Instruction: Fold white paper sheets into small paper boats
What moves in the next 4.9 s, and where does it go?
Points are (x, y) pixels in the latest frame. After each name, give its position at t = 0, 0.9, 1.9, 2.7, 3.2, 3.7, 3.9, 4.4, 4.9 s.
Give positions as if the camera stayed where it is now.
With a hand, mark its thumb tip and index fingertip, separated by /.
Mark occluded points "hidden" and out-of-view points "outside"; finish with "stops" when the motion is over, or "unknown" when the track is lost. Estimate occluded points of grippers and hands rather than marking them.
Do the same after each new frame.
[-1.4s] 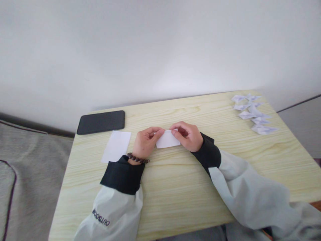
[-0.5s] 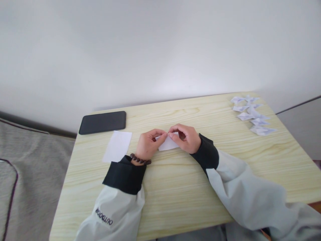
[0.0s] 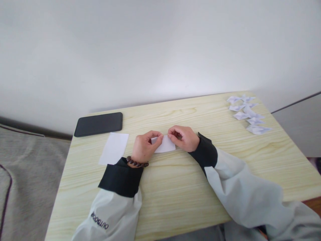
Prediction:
folded white paper: (165, 144) (169, 139) stops
left hand: (162, 137)/(162, 138) (156, 136)/(158, 137) (164, 132)/(163, 135) (166, 134)/(166, 133) (167, 137)/(166, 131) (166, 136)/(168, 131) (167, 136)/(168, 132) (167, 137)/(169, 133) (167, 134)/(166, 131)
right hand: (170, 137)/(170, 138) (174, 132)/(173, 135) (172, 131)/(171, 127) (175, 132)/(169, 131) (175, 136)/(171, 135) (175, 136)/(172, 137) (175, 136)/(172, 136) (175, 136)/(172, 138) (173, 132)/(172, 131)

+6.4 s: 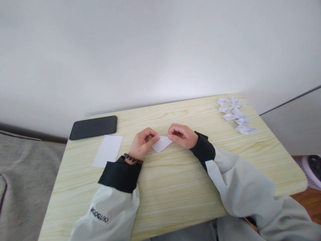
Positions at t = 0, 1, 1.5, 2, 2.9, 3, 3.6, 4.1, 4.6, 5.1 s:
folded white paper: (161, 143) (165, 145) (167, 144) (163, 131) (161, 130) stops
left hand: (159, 136)/(157, 139) (162, 140)/(159, 146) (159, 141)/(164, 142) (158, 139)/(162, 133) (161, 139)/(163, 138) (160, 140)/(163, 137) (161, 142)/(166, 137) stops
right hand: (168, 138)/(171, 139) (166, 134)/(169, 136) (165, 134)/(168, 135) (164, 141)/(163, 132) (167, 132)/(168, 133) stops

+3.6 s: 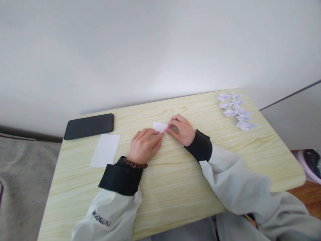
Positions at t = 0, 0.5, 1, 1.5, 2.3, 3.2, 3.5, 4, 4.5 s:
right hand: (165, 130)/(168, 129) (165, 130)/(169, 129) (165, 130)/(169, 129) (165, 132)/(167, 128) (173, 130)/(166, 123) (167, 131)/(164, 121) (166, 132)/(165, 121) (164, 134)/(164, 120) (169, 130)/(165, 118)

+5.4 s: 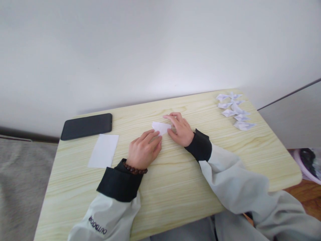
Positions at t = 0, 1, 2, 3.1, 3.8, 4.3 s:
folded white paper: (160, 127) (160, 128) (160, 131) (159, 131) (159, 134) (159, 136)
left hand: (160, 142)/(162, 140) (160, 142)/(163, 139) (157, 136)/(156, 127) (153, 141)/(156, 135) (159, 137)/(156, 130) (159, 139)/(156, 132)
right hand: (169, 130)/(164, 117) (166, 130)/(163, 118) (161, 137)/(160, 126) (168, 134)/(165, 134) (162, 135)/(162, 130) (164, 137)/(162, 133)

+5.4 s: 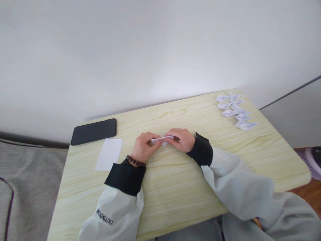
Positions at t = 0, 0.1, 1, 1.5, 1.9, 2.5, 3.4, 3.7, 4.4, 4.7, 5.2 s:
left hand: (162, 140)/(162, 141) (162, 141)/(161, 143) (160, 140)/(161, 139) (161, 143)/(159, 145) (159, 143)/(156, 146) (158, 142)/(160, 144) (161, 142)/(160, 143) (159, 140)/(158, 143) (156, 141)/(159, 141) (155, 143)/(160, 139) (157, 141)/(160, 140)
right hand: (165, 140)/(165, 140) (164, 141)/(164, 140) (165, 138)/(166, 139) (168, 143)/(171, 145) (173, 143)/(167, 147) (166, 142)/(167, 145) (169, 144)/(165, 146) (174, 142)/(165, 143) (167, 138)/(166, 140) (168, 136)/(166, 139) (166, 139)/(165, 141)

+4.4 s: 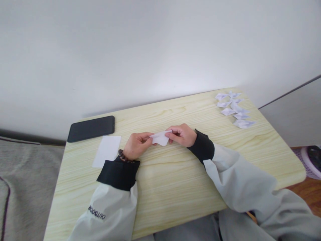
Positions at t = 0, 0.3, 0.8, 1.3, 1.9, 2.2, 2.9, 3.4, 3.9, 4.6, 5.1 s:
folded white paper: (161, 138) (161, 136) (161, 138) (161, 133) (160, 131) stops
left hand: (154, 139)/(158, 139) (153, 140)/(158, 137) (155, 139)/(158, 138) (156, 135)/(156, 133) (155, 137)/(157, 136) (156, 135)/(157, 133) (156, 133)/(156, 132) stops
right hand: (166, 136)/(164, 138) (166, 134)/(164, 137) (164, 137)/(163, 139) (166, 132)/(165, 132) (166, 134)/(166, 134) (167, 132)/(165, 132) (167, 129)/(163, 129) (166, 128)/(167, 129) (168, 128)/(167, 128) (163, 133)/(164, 121) (176, 128)/(169, 117)

